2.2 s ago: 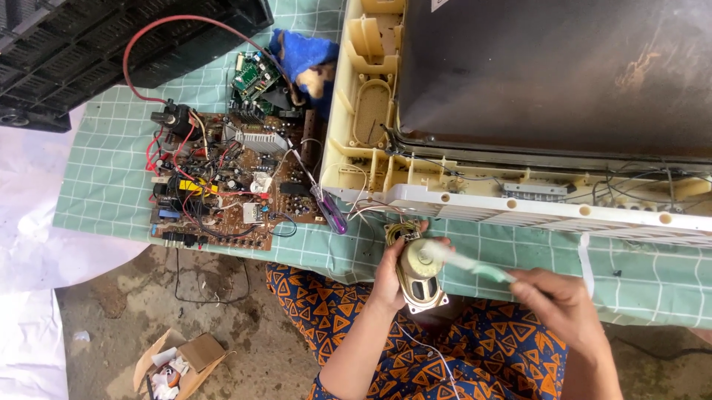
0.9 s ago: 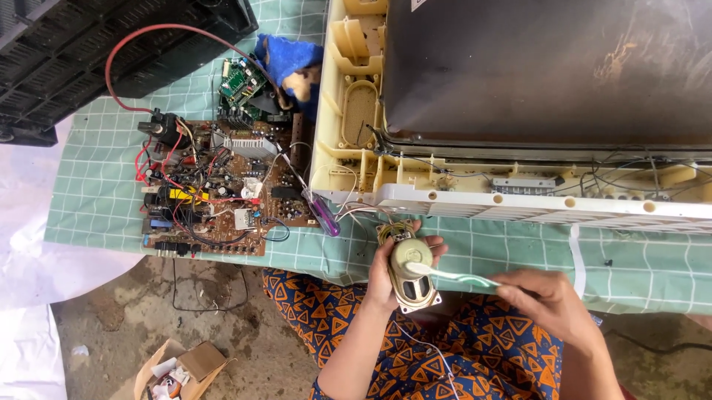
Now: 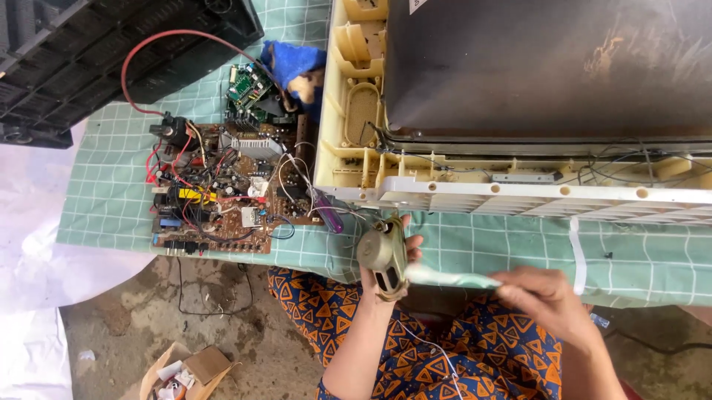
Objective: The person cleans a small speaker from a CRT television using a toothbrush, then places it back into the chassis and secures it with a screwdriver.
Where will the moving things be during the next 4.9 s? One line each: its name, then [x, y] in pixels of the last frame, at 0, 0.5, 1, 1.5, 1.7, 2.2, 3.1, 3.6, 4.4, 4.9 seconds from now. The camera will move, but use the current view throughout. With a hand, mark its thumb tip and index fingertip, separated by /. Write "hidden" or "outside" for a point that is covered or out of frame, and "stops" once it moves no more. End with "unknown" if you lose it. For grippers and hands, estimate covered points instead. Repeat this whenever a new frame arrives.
small oval speaker: [386, 259] [400, 255] [392, 257] [392, 254] [393, 259] stops
green and white toothbrush: [462, 280] [477, 246] [461, 263] [443, 271] [437, 279] [434, 266] [439, 252] [441, 249] [461, 248] [465, 256]
left hand: [373, 237]/[406, 219] [375, 232]/[407, 221] [362, 239]/[404, 218] [342, 244]/[393, 223] [365, 240]/[397, 230] [373, 242]/[392, 236] [377, 237]/[394, 236] [375, 241]/[393, 241] stops
right hand: [501, 292]/[489, 281] [512, 269]/[504, 255] [495, 281]/[487, 269] [475, 292]/[467, 276] [473, 298]/[463, 283] [470, 279]/[459, 273] [471, 271]/[462, 264] [475, 268]/[467, 260] [497, 275]/[490, 257] [505, 280]/[497, 266]

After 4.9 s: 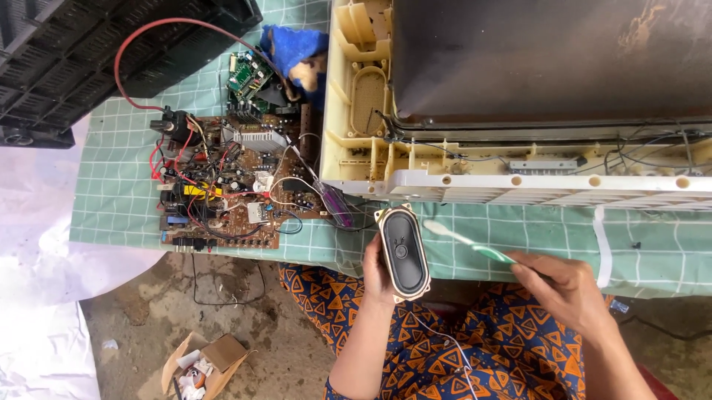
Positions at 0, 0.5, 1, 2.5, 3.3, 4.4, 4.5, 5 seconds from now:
green and white toothbrush: [476, 247] [478, 268] [474, 248] [444, 275] [474, 294] [493, 253] [488, 267] [489, 245]
right hand: [518, 272]/[510, 257] [522, 283]/[507, 271] [515, 267]/[507, 261] [484, 290]/[470, 279] [522, 304]/[504, 289] [538, 274]/[530, 272] [537, 283]/[525, 272] [533, 268]/[524, 258]

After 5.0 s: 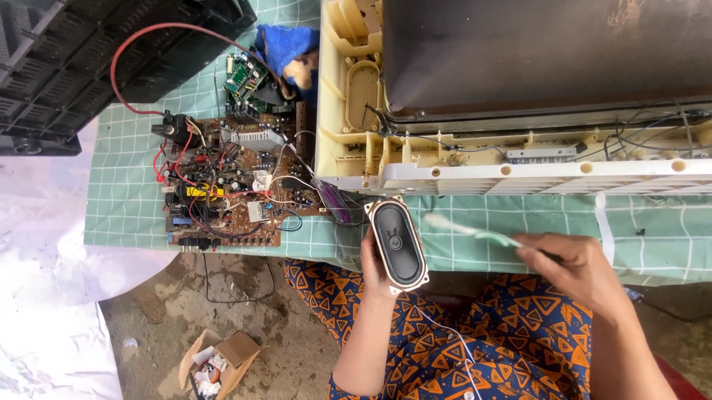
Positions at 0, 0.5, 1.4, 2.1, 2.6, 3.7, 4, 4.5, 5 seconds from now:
small oval speaker: [396, 244] [398, 244] [397, 241] [406, 236] [408, 230] [415, 232] [413, 235] [408, 227] [410, 229]
green and white toothbrush: [481, 233] [482, 222] [440, 259] [434, 252] [435, 234] [419, 233] [416, 238] [451, 270] [474, 283]
left hand: [372, 230]/[394, 219] [374, 228]/[397, 218] [373, 232]/[388, 213] [380, 227]/[396, 207] [380, 217]/[406, 206] [387, 219]/[411, 210] [386, 219]/[415, 211] [379, 213]/[401, 204] [383, 214]/[404, 204]
right hand: [524, 254]/[516, 245] [523, 248]/[518, 231] [481, 275]/[468, 266] [474, 272]/[466, 258] [473, 260]/[468, 244] [455, 256]/[449, 245] [452, 265]/[445, 253] [496, 300]/[486, 290] [521, 308]/[507, 300]

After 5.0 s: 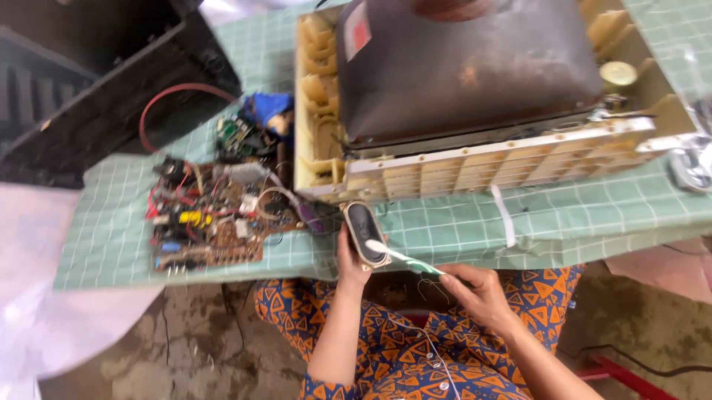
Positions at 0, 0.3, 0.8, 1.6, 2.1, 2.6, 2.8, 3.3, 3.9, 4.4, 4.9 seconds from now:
green and white toothbrush: [411, 262] [412, 254] [403, 252] [408, 253] [415, 255] [430, 259] [437, 263] [435, 271] [434, 274] [430, 276] [426, 267]
left hand: [343, 223]/[359, 216] [346, 229]/[365, 219] [343, 229]/[361, 219] [343, 229]/[362, 222] [340, 229]/[358, 220] [334, 221]/[354, 215] [331, 214]/[357, 209] [332, 215]/[358, 208] [334, 217]/[361, 209] [337, 216]/[363, 211] [345, 226]/[364, 214]
right hand: [444, 276]/[434, 272] [443, 272]/[437, 263] [433, 268]/[428, 259] [440, 270]/[433, 259] [445, 271]/[438, 262] [463, 278]/[457, 273] [469, 282]/[462, 276] [470, 291]/[461, 285] [466, 292]/[458, 288] [464, 294]/[455, 290] [457, 285]/[449, 278]

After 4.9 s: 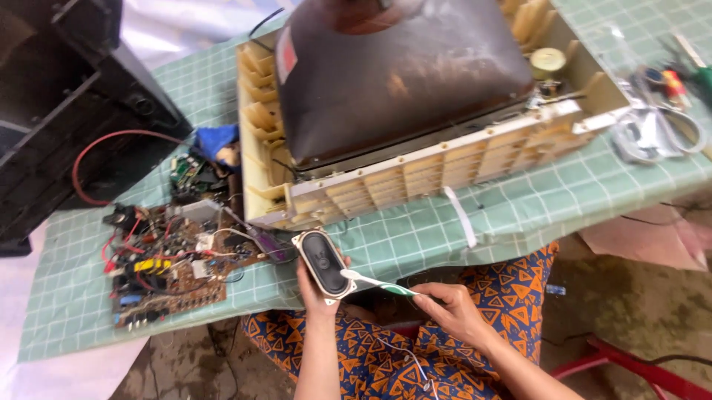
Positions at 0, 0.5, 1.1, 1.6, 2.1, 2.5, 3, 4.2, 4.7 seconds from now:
green and white toothbrush: [385, 286] [381, 268] [361, 257] [353, 263] [358, 243] [351, 251] [354, 249] [384, 267] [394, 248]
left hand: [301, 257]/[319, 241] [299, 260]/[319, 247] [299, 262]/[322, 243] [304, 256]/[322, 252] [303, 259]/[326, 255] [305, 259]/[328, 253] [302, 259]/[325, 253] [300, 264]/[322, 247] [298, 266]/[321, 248]
right hand: [416, 299]/[409, 293] [412, 282]/[405, 276] [391, 268]/[385, 259] [382, 266]/[379, 263] [385, 254]/[382, 250] [379, 257]/[375, 253] [383, 258]/[379, 254] [417, 270]/[410, 265] [424, 253]/[420, 246]

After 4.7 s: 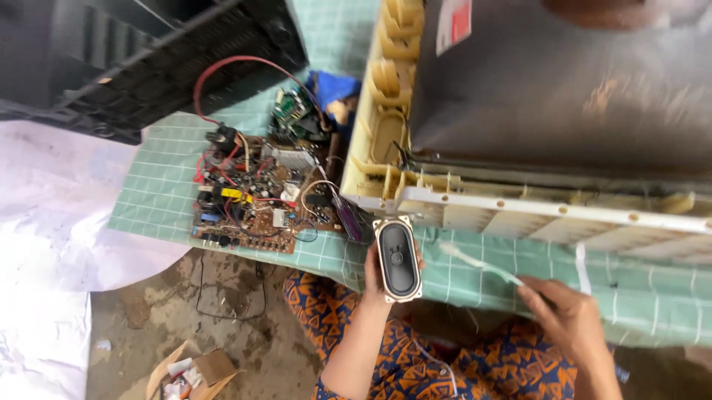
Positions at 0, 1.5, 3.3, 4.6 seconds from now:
right hand: [525, 290]/[521, 279] outside outside outside

